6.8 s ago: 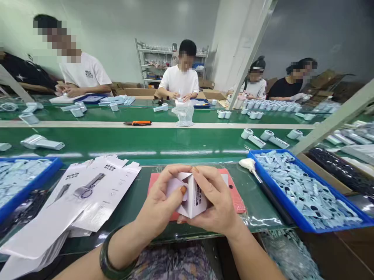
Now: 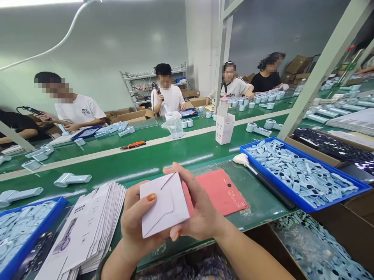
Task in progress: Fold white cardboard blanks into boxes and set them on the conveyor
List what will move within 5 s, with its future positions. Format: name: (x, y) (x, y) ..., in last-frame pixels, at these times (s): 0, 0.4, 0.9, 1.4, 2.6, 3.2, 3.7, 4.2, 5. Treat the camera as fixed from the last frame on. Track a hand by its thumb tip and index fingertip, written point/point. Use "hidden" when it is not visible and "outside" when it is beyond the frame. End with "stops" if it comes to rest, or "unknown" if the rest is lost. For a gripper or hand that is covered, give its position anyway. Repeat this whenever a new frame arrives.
white cardboard box: (164, 204) (173, 212) (168, 214) (147, 208) (169, 195) (169, 164) (199, 120) (207, 132) (207, 132)
white cardboard box: (70, 233) (70, 233) (70, 233) (70, 233) (70, 233) (70, 233) (70, 233) (70, 233) (61, 243)
left hand: (174, 220)/(156, 195) (169, 202)/(169, 184) (179, 202)/(178, 192) (149, 194)/(162, 172) (195, 240)/(168, 182) (163, 181)/(161, 173) (172, 188)/(170, 182) (171, 197)/(171, 192) (88, 247)/(87, 241)
right hand: (168, 242)/(179, 165) (169, 246)/(176, 185) (172, 241)/(177, 187) (176, 248)/(177, 174) (194, 181)/(181, 175) (172, 177)/(179, 166) (199, 135)/(216, 123) (204, 143)/(214, 137) (161, 198)/(158, 192)

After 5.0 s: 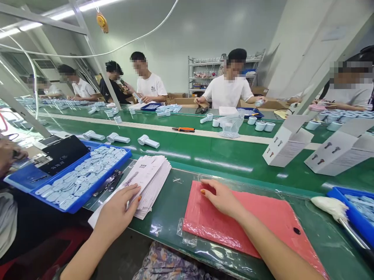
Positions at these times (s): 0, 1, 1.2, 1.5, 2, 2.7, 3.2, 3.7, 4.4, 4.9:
white cardboard box: (131, 185) (208, 267) outside outside outside hidden hidden hidden hidden hidden
left hand: (143, 197)/(141, 191) (179, 226)/(194, 221) (181, 249)/(194, 246) (183, 270)/(194, 252) outside outside/(210, 262) unknown
right hand: (202, 190)/(199, 183) outside/(197, 254) outside outside outside (204, 238)/(194, 251) outside/(327, 239) (285, 269)/(262, 250) (256, 231)/(250, 212) outside/(321, 188)

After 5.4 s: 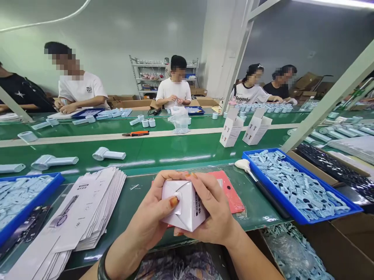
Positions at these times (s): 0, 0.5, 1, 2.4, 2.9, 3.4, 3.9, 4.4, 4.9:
white cardboard box: (182, 204) (177, 204) (165, 200) (215, 130) (222, 131) stops
white cardboard box: (67, 214) (67, 214) (67, 214) (67, 214) (60, 223) (118, 237) outside outside (143, 224)
left hand: (180, 195)/(178, 178) (185, 196)/(184, 183) (162, 206)/(166, 163) (126, 202)/(118, 191) (89, 229)/(95, 216) (105, 233)/(111, 208) (137, 277)/(152, 244) outside/(169, 276) (157, 262)/(150, 237)
right hand: (173, 235)/(193, 176) (176, 233)/(191, 178) (175, 223)/(189, 174) (205, 147)/(214, 141) (149, 181)/(151, 178) (150, 218)/(146, 209) outside/(165, 277) (166, 268)/outside (199, 200)/(194, 175)

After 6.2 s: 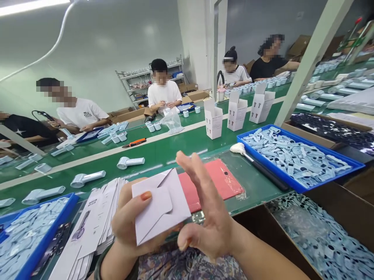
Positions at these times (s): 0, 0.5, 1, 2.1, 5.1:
white cardboard box: (161, 206) (165, 202) (167, 202) (157, 198) (205, 120)
left hand: (174, 217)/(150, 190) (171, 199)/(168, 188) (179, 198)/(175, 186) (150, 190)/(158, 168) unknown
right hand: (179, 234)/(190, 159) (173, 231)/(173, 181) (176, 223)/(174, 182) (172, 223)/(173, 178) (204, 191)/(204, 186)

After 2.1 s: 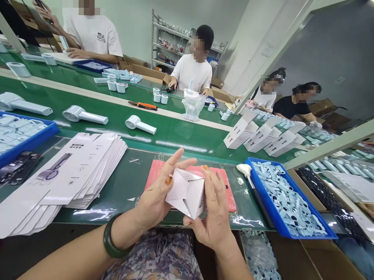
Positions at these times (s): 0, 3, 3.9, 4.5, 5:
white cardboard box: (186, 192) (239, 128) stops
light blue handheld fan body: (140, 124) hidden (183, 176) (188, 188) (189, 188)
small light blue cover with black button: hidden (201, 190) (192, 178) (191, 188) (188, 188)
right hand: (184, 222)/(206, 176) (198, 191)/(200, 186) (196, 180)/(193, 181) (190, 197)/(186, 184) (190, 195)/(185, 183)

